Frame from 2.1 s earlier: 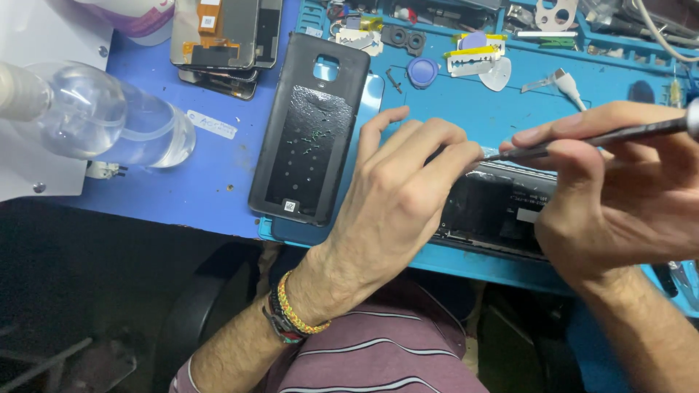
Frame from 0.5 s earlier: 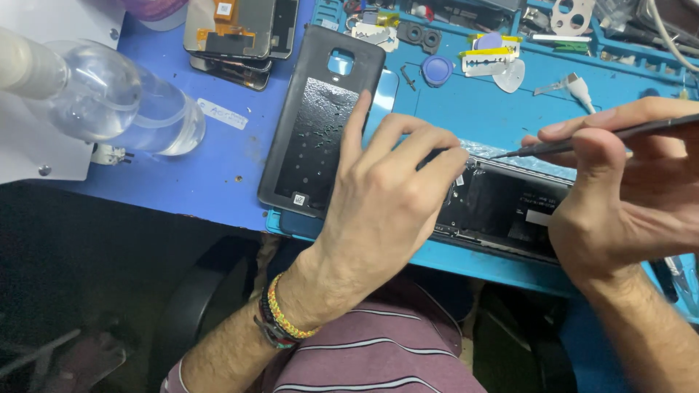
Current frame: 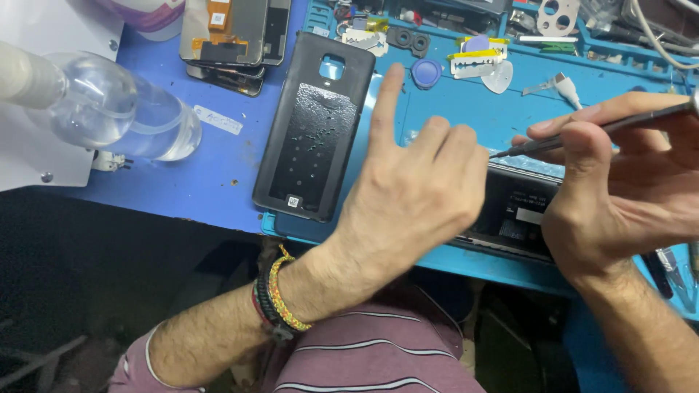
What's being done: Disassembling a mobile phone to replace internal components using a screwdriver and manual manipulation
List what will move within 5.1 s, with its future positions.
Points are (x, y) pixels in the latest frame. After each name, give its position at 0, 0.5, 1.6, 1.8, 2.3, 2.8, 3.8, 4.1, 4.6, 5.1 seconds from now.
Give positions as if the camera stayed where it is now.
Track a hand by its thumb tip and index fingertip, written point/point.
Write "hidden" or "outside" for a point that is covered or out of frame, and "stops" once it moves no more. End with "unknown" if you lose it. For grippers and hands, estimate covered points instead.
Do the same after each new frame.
black precision screwdriver with silver cap: (601, 129) (608, 126) (596, 147) (606, 146) (594, 143) (559, 151) (545, 145) (545, 148) (545, 150) (539, 146)
left hand: (457, 142)/(455, 173) (480, 151)/(448, 173) (483, 153)/(464, 164) (485, 155)/(464, 166) (486, 153)/(464, 166) (476, 155)/(469, 163) (472, 180)/(469, 157) (469, 183)/(452, 154) (466, 183)/(453, 160) (471, 187)/(451, 157)
right hand: (586, 104)/(605, 117) (586, 102)/(618, 111) (564, 116)/(653, 112) (586, 108)/(573, 153) (545, 137)/(696, 105) (507, 135)/(550, 156) (505, 135)/(555, 136) (498, 134)/(529, 156) (507, 132)/(534, 156) (498, 132)/(594, 115)

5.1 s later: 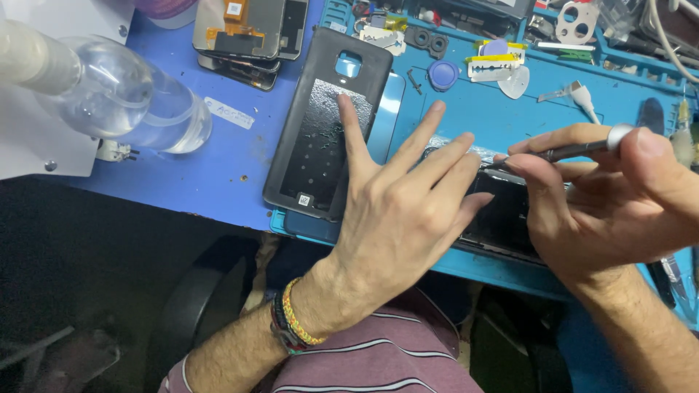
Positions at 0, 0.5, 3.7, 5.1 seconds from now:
black precision screwdriver with silver cap: (559, 154) (558, 151) (551, 150) (583, 133)
left hand: (489, 192)/(471, 162) (509, 255)/(537, 237) (540, 229)/(551, 187) (270, 127)/(290, 166)
right hand: (516, 137)/(619, 125) (569, 140)/(627, 125) (511, 160)/(606, 115) (561, 123)/(567, 126)

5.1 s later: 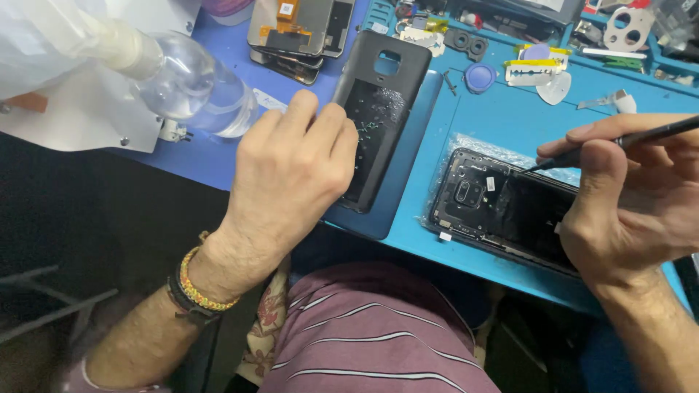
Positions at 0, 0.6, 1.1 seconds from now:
black precision screwdriver with silver cap: (620, 143) (650, 171) (645, 175)
left hand: (313, 120)/(327, 157) (505, 190)/(492, 194) (516, 185)/(508, 189)
right hand: (598, 131)/(604, 135) (630, 164)/(649, 158) (626, 172)/(624, 164)

